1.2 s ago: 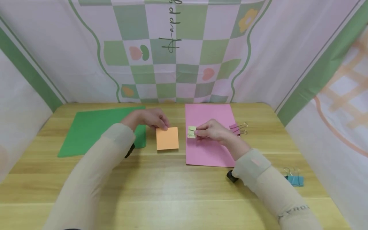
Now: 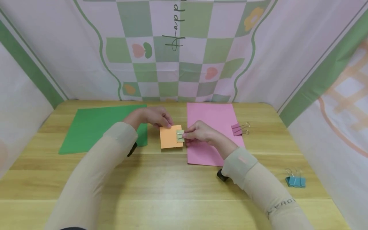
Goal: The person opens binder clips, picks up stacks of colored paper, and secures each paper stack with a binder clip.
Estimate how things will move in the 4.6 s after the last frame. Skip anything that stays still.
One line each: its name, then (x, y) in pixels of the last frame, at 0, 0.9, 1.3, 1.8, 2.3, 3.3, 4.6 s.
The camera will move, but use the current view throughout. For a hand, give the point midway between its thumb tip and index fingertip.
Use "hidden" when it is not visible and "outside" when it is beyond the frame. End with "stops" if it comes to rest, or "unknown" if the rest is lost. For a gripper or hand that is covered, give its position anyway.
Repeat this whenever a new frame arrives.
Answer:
left hand: (179, 127) (179, 127) (178, 127) (173, 127) (174, 128) (175, 124) (128, 135)
right hand: (190, 137) (188, 136) (191, 134) (211, 126) (230, 121) (249, 120) (297, 143)

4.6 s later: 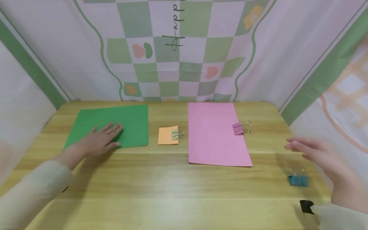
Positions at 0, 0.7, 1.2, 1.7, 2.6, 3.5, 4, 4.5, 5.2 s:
blue binder clip: (298, 181) (298, 181) (298, 181) (298, 180) (289, 170) (277, 147) (264, 138) (254, 134) (240, 127)
left hand: (129, 135) (121, 135) stops
right hand: (298, 142) (301, 158) (299, 166) (303, 169) (302, 163) (295, 147) (280, 140) (269, 136) (254, 129)

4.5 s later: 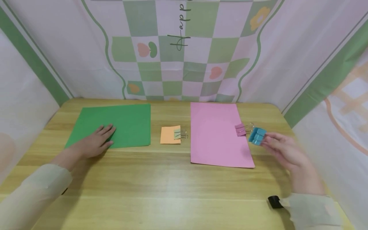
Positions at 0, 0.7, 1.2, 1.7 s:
blue binder clip: (258, 136) (243, 128) (234, 128) (229, 128)
left hand: (123, 135) (119, 133) (90, 119) unknown
right hand: (272, 138) (257, 131) (248, 129) (244, 128)

